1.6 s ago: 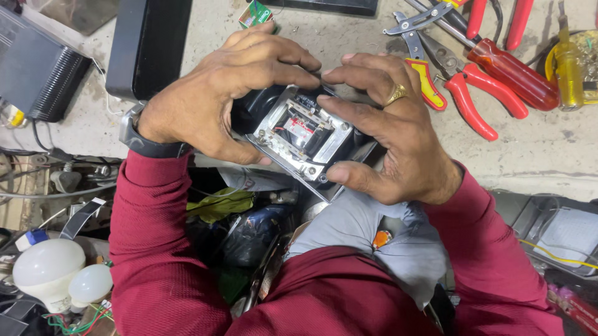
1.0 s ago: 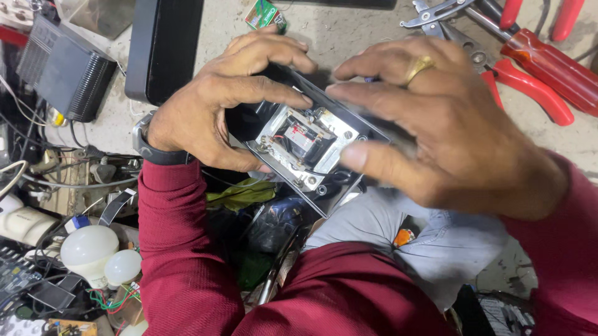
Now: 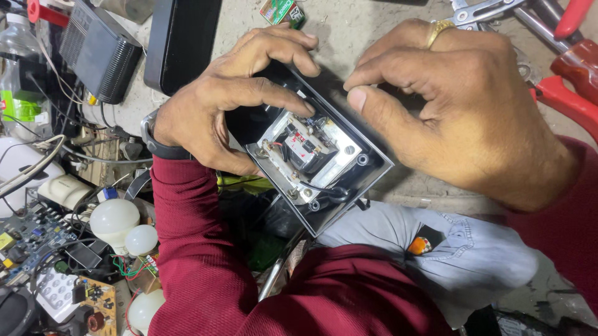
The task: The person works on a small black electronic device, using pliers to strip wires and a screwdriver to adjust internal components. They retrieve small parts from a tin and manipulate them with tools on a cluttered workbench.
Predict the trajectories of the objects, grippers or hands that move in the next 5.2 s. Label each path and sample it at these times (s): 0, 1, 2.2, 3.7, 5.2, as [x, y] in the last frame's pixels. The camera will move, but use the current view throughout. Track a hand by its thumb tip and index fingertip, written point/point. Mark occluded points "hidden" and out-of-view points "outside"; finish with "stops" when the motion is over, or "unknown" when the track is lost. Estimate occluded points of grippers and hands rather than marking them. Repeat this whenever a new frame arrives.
black open speaker box with transformer: [301, 147] [297, 150] [286, 169] stops
small black capacitor: [295, 18] [295, 18] hidden [461, 173] [459, 145]
left hand: [261, 178]/[302, 116] [258, 181]/[303, 121] [287, 112]/[256, 96] [349, 235]/[264, 170] [262, 190]/[250, 182]
right hand: [360, 98]/[356, 84] [361, 98]/[359, 86] [405, 52]/[405, 61] [445, 178]/[473, 147] [470, 156]/[522, 123]

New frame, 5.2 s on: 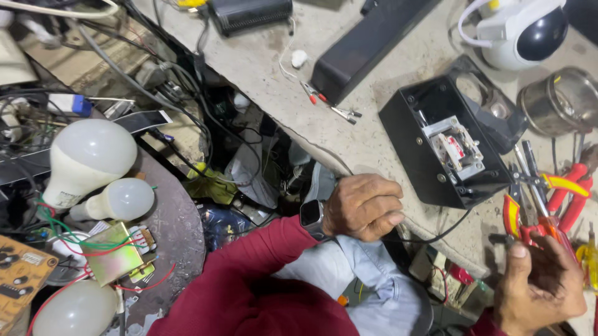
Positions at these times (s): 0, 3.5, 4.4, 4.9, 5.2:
round metal tin of small parts: [559, 103] outside outside outside outside
small black capacitor: [510, 242] [494, 247] [494, 247] hidden hidden
right hand: [518, 251]/[544, 245] [566, 126]/outside outside outside outside

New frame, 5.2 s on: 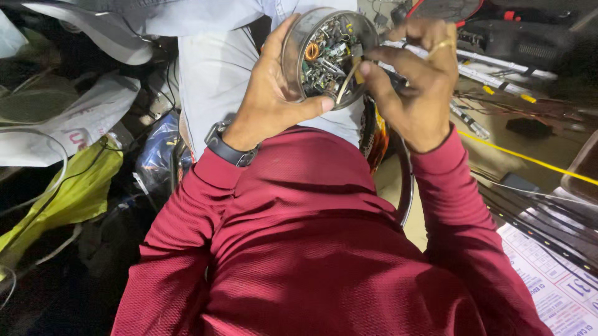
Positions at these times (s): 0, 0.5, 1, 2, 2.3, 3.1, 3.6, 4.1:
round metal tin of small parts: [330, 58] [323, 62] [326, 62] [323, 65] stops
short thin wire lead: hidden [357, 51] [367, 55] hidden hidden [355, 53] [365, 48] [374, 33]
left hand: [327, 104]/[297, 14] [320, 103]/[299, 15] [319, 102]/[300, 18] [311, 114]/[293, 22] [316, 114]/[296, 23] [316, 109]/[302, 19] [314, 110]/[296, 20] [310, 106]/[296, 21]
right hand: [361, 73]/[370, 56] [364, 57]/[371, 58] [372, 59]/[372, 47] [340, 57]/[338, 43] [335, 44]/[331, 33] [360, 50]/[360, 48] [373, 45]/[370, 39] [373, 42]/[374, 27]

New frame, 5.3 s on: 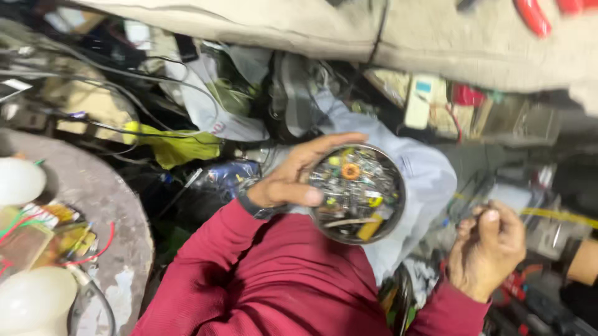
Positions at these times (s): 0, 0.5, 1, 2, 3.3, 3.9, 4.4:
round metal tin of small parts: [356, 193] outside outside outside stops
short thin wire lead: hidden hidden [464, 118] [374, 22] [426, 53] [481, 33] [484, 23]
left hand: [316, 201]/[360, 139] outside unknown
right hand: [493, 212]/[496, 207] [461, 168]/[468, 156] [470, 124]/[479, 116] [364, 26]/[366, 23] [443, 64]/[464, 36] [484, 47]/[489, 36] [500, 34]/[495, 32]

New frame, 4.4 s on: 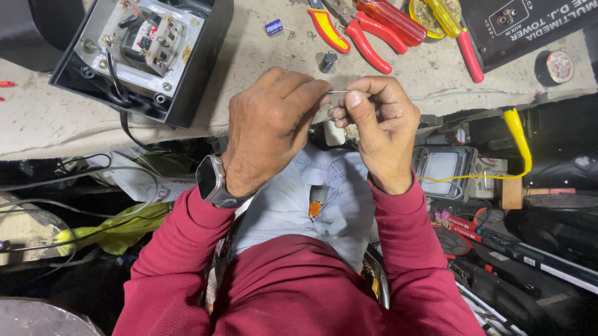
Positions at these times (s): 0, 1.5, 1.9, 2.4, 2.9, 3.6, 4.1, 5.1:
short thin wire lead: [338, 91] [325, 82] [291, 103] hidden hidden [316, 71] [319, 72] [324, 68]
left hand: [321, 103]/[325, 86] [308, 93]/[302, 76] [281, 117]/[267, 104] [309, 103]/[303, 98] [315, 81]/[306, 80] [306, 82]/[302, 78] [299, 86]/[306, 77] [315, 76]/[311, 69]
right hand: [353, 94]/[352, 90] [332, 90]/[338, 74] [306, 101]/[309, 94] [369, 97]/[372, 89] [349, 77]/[362, 42] [326, 77]/[341, 38] [326, 78]/[335, 52] [334, 73]/[340, 64]

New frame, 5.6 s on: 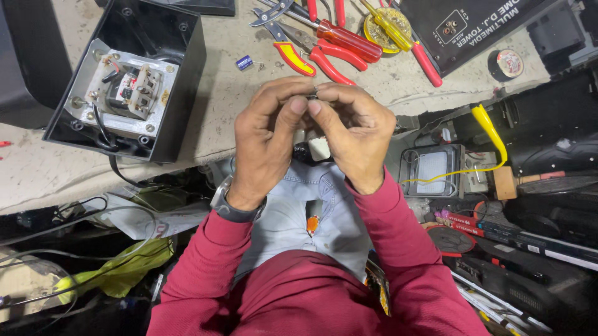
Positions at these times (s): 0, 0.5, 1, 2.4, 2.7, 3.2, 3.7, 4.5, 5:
small black capacitor: [313, 96] [298, 92] [296, 95] [292, 97] stops
short thin wire lead: [309, 96] [299, 95] [291, 94] [291, 92] hidden hidden hidden hidden hidden
red-handled needle-nose pliers: [320, 49] [320, 49] [320, 49] [403, 102] [391, 134] [391, 145] [391, 154] [394, 160] [395, 169]
left hand: [302, 99]/[308, 85] [291, 98]/[292, 86] [287, 99]/[287, 89] [280, 99]/[287, 86] [283, 129]/[298, 106] [304, 146]/[315, 128] [307, 156]/[317, 137] [311, 162]/[324, 143] [321, 168]/[334, 151]
right hand: [315, 107]/[321, 95] [298, 98]/[305, 93] [328, 75]/[337, 55] [393, 127]/[390, 116] [409, 144]/[407, 136] [418, 156]/[418, 149] [415, 162]/[425, 157] [413, 168]/[420, 159] [404, 194]/[429, 180]

